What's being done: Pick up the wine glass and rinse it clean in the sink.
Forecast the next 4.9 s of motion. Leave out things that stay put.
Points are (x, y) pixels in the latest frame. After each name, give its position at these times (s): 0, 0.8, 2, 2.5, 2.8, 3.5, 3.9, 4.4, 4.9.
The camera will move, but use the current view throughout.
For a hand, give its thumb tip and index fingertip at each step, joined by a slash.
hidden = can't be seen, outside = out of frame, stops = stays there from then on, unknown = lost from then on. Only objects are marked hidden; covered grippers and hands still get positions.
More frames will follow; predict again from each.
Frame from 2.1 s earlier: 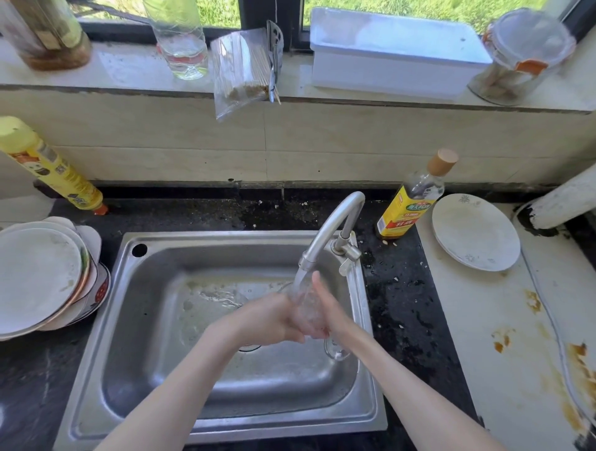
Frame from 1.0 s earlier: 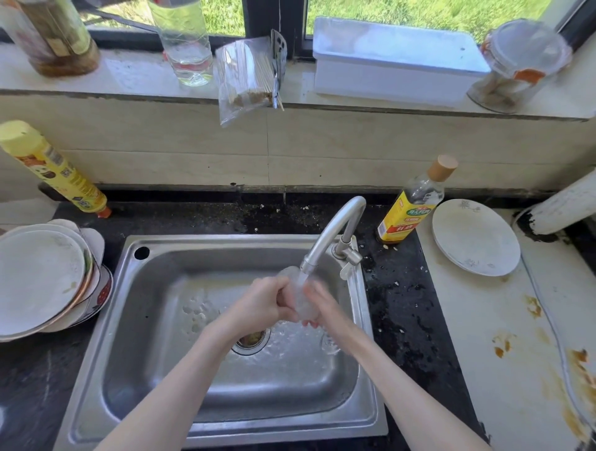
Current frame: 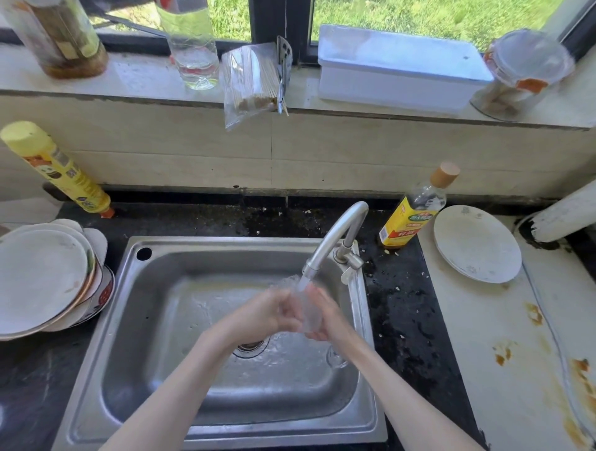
clear wine glass: (307, 312) (305, 306) (307, 312) (297, 308) (284, 293) (278, 295) (271, 299) (271, 283) (283, 286)
left hand: (299, 330)/(301, 323) (301, 327)/(295, 316) (307, 317)/(309, 320) (284, 281)/(287, 288) (288, 273)/(277, 265) (278, 270)/(284, 284) (263, 278)/(263, 294) (284, 275)/(252, 256) (311, 306)/(299, 280)
right hand: (303, 278)/(288, 290) (308, 280)/(295, 289) (322, 284)/(290, 296) (301, 313)/(299, 328) (290, 298)/(288, 320) (294, 290)/(280, 302) (291, 297)/(283, 292) (304, 302)/(298, 309) (297, 312)/(292, 310)

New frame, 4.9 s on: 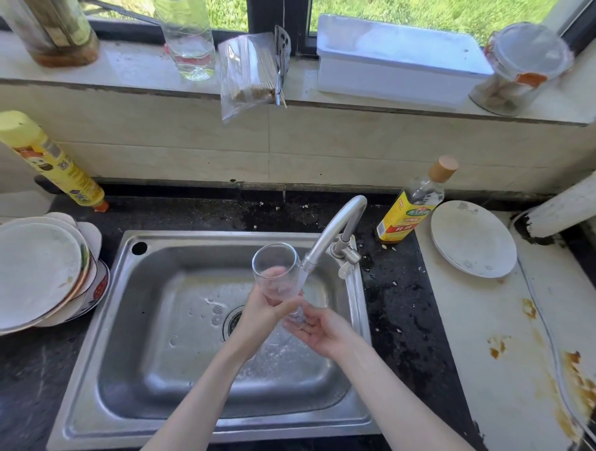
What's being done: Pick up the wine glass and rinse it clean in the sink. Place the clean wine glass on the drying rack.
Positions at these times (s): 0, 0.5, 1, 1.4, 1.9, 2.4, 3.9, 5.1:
clear wine glass: (281, 281) (300, 298) (300, 296) (298, 297) (299, 300) (297, 297) (344, 326) hidden
metal faucet handle: (347, 268) (347, 268) (347, 268) (347, 268) (348, 266) (354, 249) (371, 262) hidden
left hand: (309, 301)/(297, 274) (320, 320)/(301, 274) (315, 317)/(298, 273) (313, 318)/(294, 273) (313, 322)/(298, 279) (312, 314)/(296, 274) (318, 362)/(304, 317) unknown
right hand: (295, 306)/(289, 305) (303, 321)/(296, 312) (322, 298)/(313, 298) (339, 276)/(330, 277) (338, 277)/(333, 276) (369, 247)/(353, 252) (346, 308)/(339, 307) unknown

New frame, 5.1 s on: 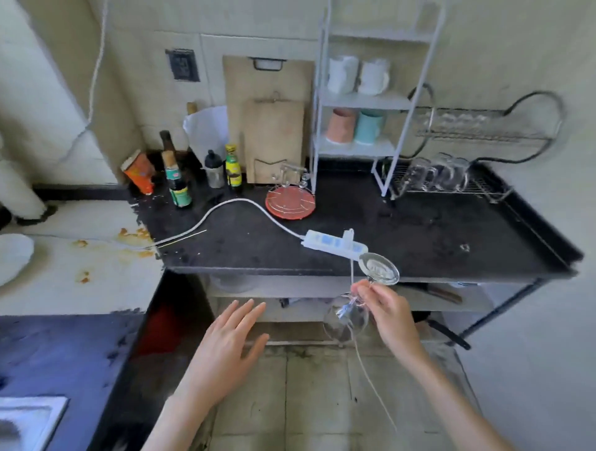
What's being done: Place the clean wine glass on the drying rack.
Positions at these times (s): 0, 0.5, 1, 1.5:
clear wine glass: (356, 302) (516, 246) (536, 155) (527, 98)
left hand: (270, 333)/(264, 303) (449, 252)/(439, 229) (486, 159)/(474, 152) (475, 124)/(461, 121)
right hand: (357, 287)/(348, 291) (519, 230)/(511, 243) (541, 142)/(532, 145) (526, 90)/(518, 98)

